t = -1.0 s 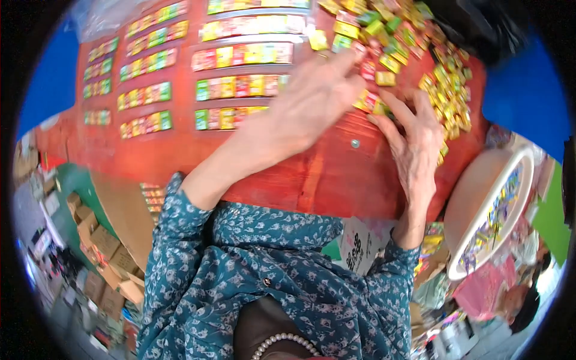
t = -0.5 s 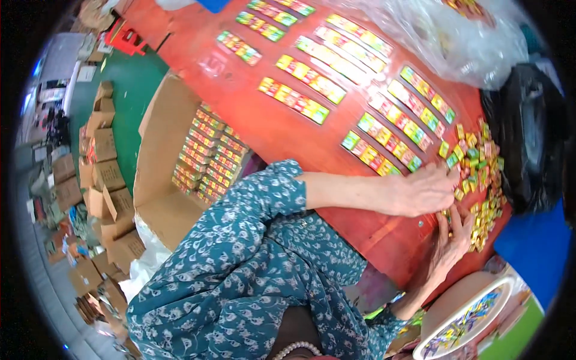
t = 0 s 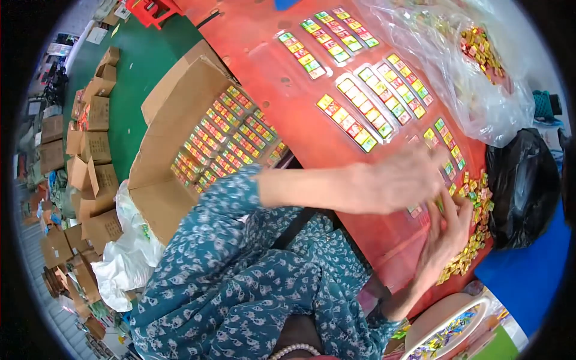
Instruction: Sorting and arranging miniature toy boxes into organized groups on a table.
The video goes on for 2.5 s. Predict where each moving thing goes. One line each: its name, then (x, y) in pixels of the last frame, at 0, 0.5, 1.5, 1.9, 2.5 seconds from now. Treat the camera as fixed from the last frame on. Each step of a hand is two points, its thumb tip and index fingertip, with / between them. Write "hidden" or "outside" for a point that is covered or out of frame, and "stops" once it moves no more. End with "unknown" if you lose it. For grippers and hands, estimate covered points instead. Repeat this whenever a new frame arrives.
row of colorful miniature toy boxes: (351, 129) (284, 73) (281, 72) (284, 77) (287, 80)
left hand: (420, 189)/(424, 178) (269, 73)/(281, 58) (268, 51)/(270, 47) (280, 86)/(278, 50) (290, 114)/(292, 60)
right hand: (433, 205)/(445, 188) (287, 87)/(300, 80) (296, 94)/(303, 81) (295, 123)/(299, 98) (292, 126)/(297, 100)

